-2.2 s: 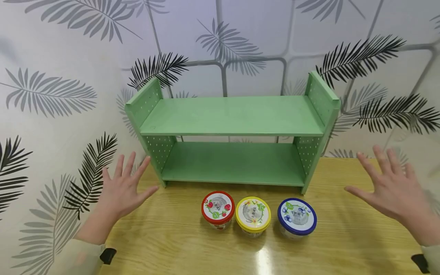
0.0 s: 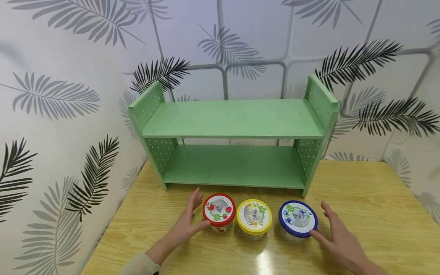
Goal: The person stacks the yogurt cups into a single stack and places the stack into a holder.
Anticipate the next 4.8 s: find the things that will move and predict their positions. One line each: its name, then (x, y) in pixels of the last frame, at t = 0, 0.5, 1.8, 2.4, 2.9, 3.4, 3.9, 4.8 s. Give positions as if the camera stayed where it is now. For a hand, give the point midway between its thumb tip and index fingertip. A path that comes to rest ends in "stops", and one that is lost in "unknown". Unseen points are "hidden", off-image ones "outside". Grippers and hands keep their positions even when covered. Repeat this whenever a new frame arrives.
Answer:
yogurt cup with blue lid: (298, 222) (298, 222) (297, 220) (297, 220) (300, 213) (295, 196) (279, 184) (246, 184)
left hand: (207, 198) (208, 204) (215, 205) stops
right hand: (309, 208) (305, 211) (297, 214) (296, 212) (300, 205) (295, 190) (279, 179) (249, 177)

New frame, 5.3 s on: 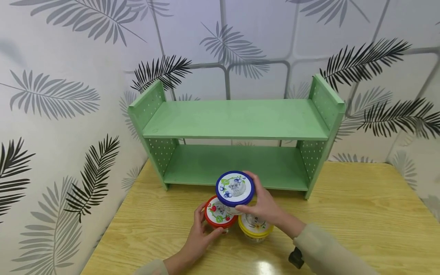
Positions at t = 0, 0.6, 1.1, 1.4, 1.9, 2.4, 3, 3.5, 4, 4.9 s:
yogurt cup with red lid: (220, 216) (220, 222) (221, 224) stops
yogurt cup with blue lid: (235, 192) (223, 198) (223, 199) stops
yogurt cup with yellow lid: (256, 225) (256, 225) (256, 225) (256, 225) (256, 225) (256, 225) (256, 225) (258, 221) (258, 222) (265, 210)
right hand: (239, 185) (227, 189) (228, 189) (237, 187) (258, 195) (267, 203) (261, 209) (259, 212) (257, 212) (266, 200)

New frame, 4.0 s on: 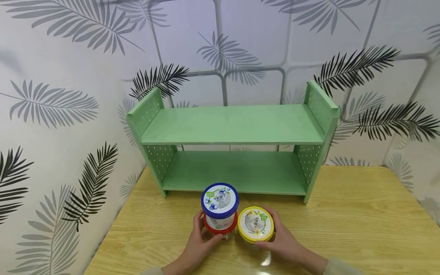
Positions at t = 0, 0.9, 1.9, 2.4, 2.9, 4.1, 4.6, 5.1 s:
yogurt cup with yellow lid: (256, 226) (263, 214) (268, 181) (252, 172) (235, 175) (218, 185) stops
right hand: (256, 217) (264, 204) (270, 172) (254, 163) (238, 164) (222, 171) (233, 169) (255, 168)

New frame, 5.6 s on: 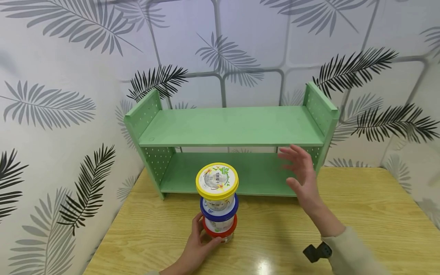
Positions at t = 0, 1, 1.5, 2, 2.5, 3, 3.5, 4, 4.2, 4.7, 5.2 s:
yogurt cup with red lid: (220, 233) (220, 233) (220, 233) (220, 233) (220, 232) (220, 233) (221, 231) (215, 221) (212, 217) (207, 206) (202, 194)
yogurt cup with blue lid: (219, 217) (219, 217) (219, 217) (219, 217) (219, 217) (219, 217) (221, 214) (215, 201) (213, 195) (207, 180) (201, 164)
yogurt cup with yellow lid: (217, 187) (217, 187) (217, 187) (217, 187) (217, 187) (217, 187) (219, 185) (212, 171) (209, 165) (200, 148) (194, 126)
right hand: (285, 158) (327, 109) (320, 111) stops

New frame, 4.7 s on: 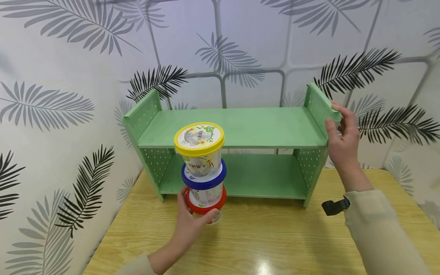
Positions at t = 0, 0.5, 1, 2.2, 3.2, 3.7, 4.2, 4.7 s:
yogurt cup with red lid: (206, 209) (202, 197) (199, 178) (200, 138) (206, 129) (209, 127) (211, 122) (212, 120)
yogurt cup with blue lid: (205, 186) (199, 169) (196, 147) (196, 103) (204, 95) (207, 94) (210, 90) (211, 87)
yogurt cup with yellow lid: (200, 149) (193, 128) (190, 102) (188, 58) (199, 53) (202, 53) (205, 50) (207, 48)
left hand: (206, 190) (201, 178) (198, 161) (199, 124) (206, 115) (208, 113) (210, 110) (211, 108)

